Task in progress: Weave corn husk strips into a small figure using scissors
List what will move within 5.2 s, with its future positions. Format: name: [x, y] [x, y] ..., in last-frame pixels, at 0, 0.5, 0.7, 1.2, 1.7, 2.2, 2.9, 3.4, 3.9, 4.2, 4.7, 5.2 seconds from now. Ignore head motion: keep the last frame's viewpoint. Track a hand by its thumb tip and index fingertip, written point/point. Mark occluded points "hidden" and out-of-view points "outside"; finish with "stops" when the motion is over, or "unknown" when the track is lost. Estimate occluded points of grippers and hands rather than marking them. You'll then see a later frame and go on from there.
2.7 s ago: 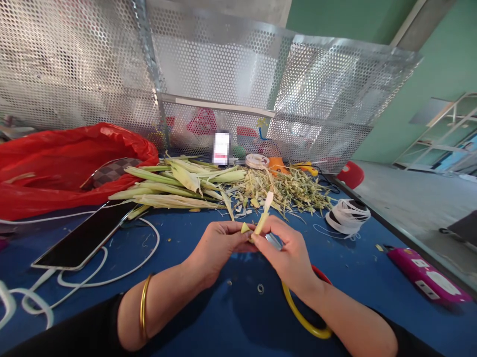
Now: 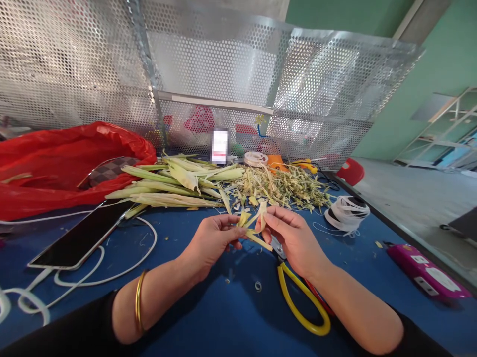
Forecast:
woven corn husk strip figure: [247, 228] [247, 227] [247, 228] [249, 229] [249, 229] [249, 231] [252, 235] [264, 259] [269, 255] [267, 261] [250, 232] [243, 230]
left hand: [252, 230]/[246, 225] [253, 230]/[242, 222] [253, 230]/[242, 224] [252, 233]/[244, 227] [253, 233]/[245, 228] [255, 235]/[248, 230] [255, 243]/[257, 241] [260, 268]/[264, 274] [274, 259]/[261, 272] [276, 269]/[260, 285] [262, 239]/[260, 248] [257, 234]/[251, 245]
right hand: [265, 214]/[262, 228] [257, 224]/[262, 235] [257, 227]/[263, 237] [259, 233]/[262, 239] [257, 231]/[259, 239] [255, 228]/[256, 235] [256, 232]/[248, 231] [260, 222]/[262, 231] [264, 214]/[265, 224] [259, 221]/[262, 230] [257, 222]/[258, 233] [269, 218]/[261, 211]

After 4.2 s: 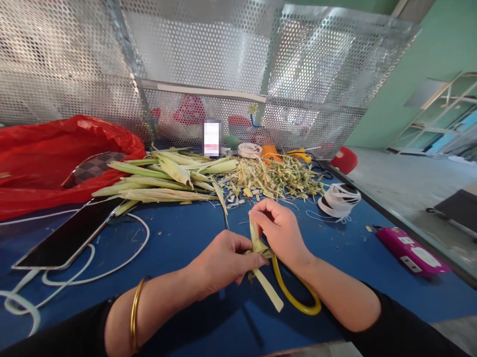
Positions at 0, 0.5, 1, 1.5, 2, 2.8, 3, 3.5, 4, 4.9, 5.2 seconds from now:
woven corn husk strip figure: [259, 250] [242, 223] [235, 221] [236, 218] [230, 218] [238, 219] [236, 218] [235, 216] [234, 218] [251, 252] [249, 244]
left hand: [268, 257]/[253, 273] [253, 229]/[253, 238] [249, 224]/[243, 236] [246, 223]/[248, 226] [241, 214]/[238, 216] [242, 212]/[240, 222] [249, 224]/[244, 229] [244, 216]/[237, 225] [238, 210]/[238, 221] [261, 247]/[249, 267] [262, 240]/[249, 261]
right hand: [251, 211]/[254, 221] [249, 212]/[250, 224] [260, 208]/[253, 201] [240, 241]/[231, 236] [235, 267]/[227, 262] [240, 226]/[244, 238] [242, 226]/[246, 240] [242, 231]/[250, 247] [248, 224]/[249, 237] [249, 218]/[256, 229] [248, 211]/[252, 223]

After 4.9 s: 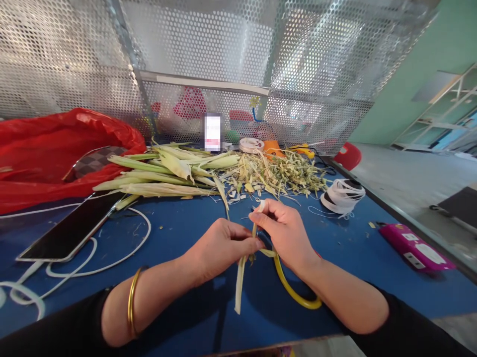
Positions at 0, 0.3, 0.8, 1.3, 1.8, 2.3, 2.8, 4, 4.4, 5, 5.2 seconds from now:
woven corn husk strip figure: [252, 247] [250, 239] [221, 205] [230, 225] [233, 230] [226, 213] [222, 208] [231, 212] [234, 219] [234, 221] [236, 222]
left hand: [263, 242]/[250, 261] [263, 236]/[250, 256] [223, 193]/[226, 212] [239, 221]/[232, 235] [247, 226]/[238, 244] [231, 204]/[230, 219] [229, 201]/[228, 211] [231, 217]/[234, 209] [242, 219]/[242, 226] [242, 219]/[241, 228] [238, 211]/[243, 224]
right hand: [251, 213]/[257, 224] [249, 206]/[254, 218] [228, 202]/[233, 213] [232, 210]/[231, 219] [235, 212]/[237, 220] [229, 223]/[244, 234] [234, 217]/[244, 232] [248, 195]/[246, 202] [235, 207]/[237, 217] [240, 202]/[244, 214] [248, 193]/[246, 196]

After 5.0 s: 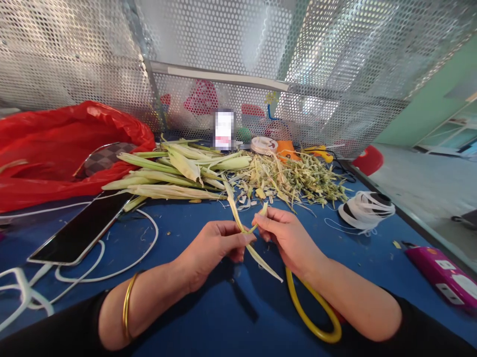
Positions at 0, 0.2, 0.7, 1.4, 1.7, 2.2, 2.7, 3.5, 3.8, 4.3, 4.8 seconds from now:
woven corn husk strip figure: [247, 236] [249, 236] [252, 253] [247, 229] [242, 230] [244, 225] [244, 223] [253, 231] [254, 232] [249, 228] [248, 229]
left hand: [257, 235]/[254, 243] [252, 225]/[257, 238] [264, 247]/[250, 266] [252, 223]/[253, 235] [249, 221]/[246, 235] [251, 224]/[250, 227] [250, 222]/[251, 224] [238, 230]/[237, 237] [238, 228]/[235, 235] [242, 228]/[240, 231] [246, 230]/[242, 240]
right hand: [254, 215]/[258, 228] [263, 204]/[260, 206] [250, 225]/[259, 235] [274, 199]/[268, 203] [245, 236]/[256, 250] [249, 230]/[258, 243] [250, 226]/[250, 236] [243, 233]/[248, 231] [246, 230]/[249, 230] [248, 223]/[252, 228] [248, 223]/[252, 229]

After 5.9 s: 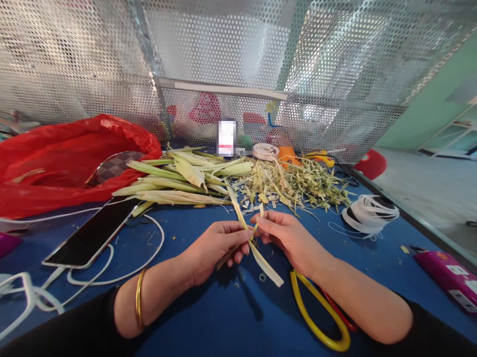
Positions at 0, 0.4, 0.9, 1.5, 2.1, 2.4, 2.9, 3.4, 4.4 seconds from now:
woven corn husk strip figure: [250, 236] [246, 235] [256, 256] [250, 238] [248, 228] [252, 225] [248, 236] [258, 266] [250, 231]
left hand: [256, 230]/[254, 242] [253, 226]/[247, 239] [267, 252]/[259, 269] [260, 234]/[257, 244] [253, 224]/[251, 223] [242, 210]/[241, 213] [254, 227]/[258, 235] [269, 261]/[266, 280] [256, 232]/[262, 229]
right hand: [256, 219]/[257, 227] [258, 221]/[261, 231] [253, 231]/[260, 242] [256, 219]/[255, 228] [256, 228]/[257, 237] [264, 222]/[262, 230] [259, 225]/[263, 232] [252, 235]/[255, 239] [252, 257]/[240, 251]

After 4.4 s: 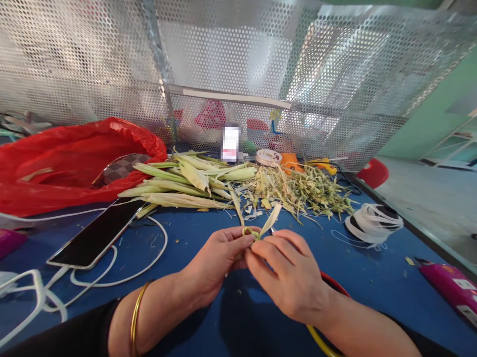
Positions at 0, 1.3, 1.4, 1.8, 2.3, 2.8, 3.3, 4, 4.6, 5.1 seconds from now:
woven corn husk strip figure: [254, 236] [249, 229] [247, 227] [248, 231] [256, 235] [249, 228] [251, 230] [253, 229] [254, 238] [260, 253]
left hand: [260, 238]/[266, 234] [254, 233]/[255, 231] [251, 230]/[252, 230] [257, 235]/[254, 238] [260, 242]/[264, 244] [256, 231]/[253, 230] [256, 231]/[254, 228] [255, 231]/[251, 232] [257, 242]/[258, 235] [256, 257]/[261, 263]
right hand: [256, 263]/[244, 257] [264, 230]/[263, 227] [265, 231]/[259, 216] [260, 243]/[252, 248] [259, 237]/[271, 247] [261, 235]/[259, 238] [253, 246]/[252, 253] [266, 228]/[261, 227] [261, 235]/[261, 230] [257, 237]/[260, 243]

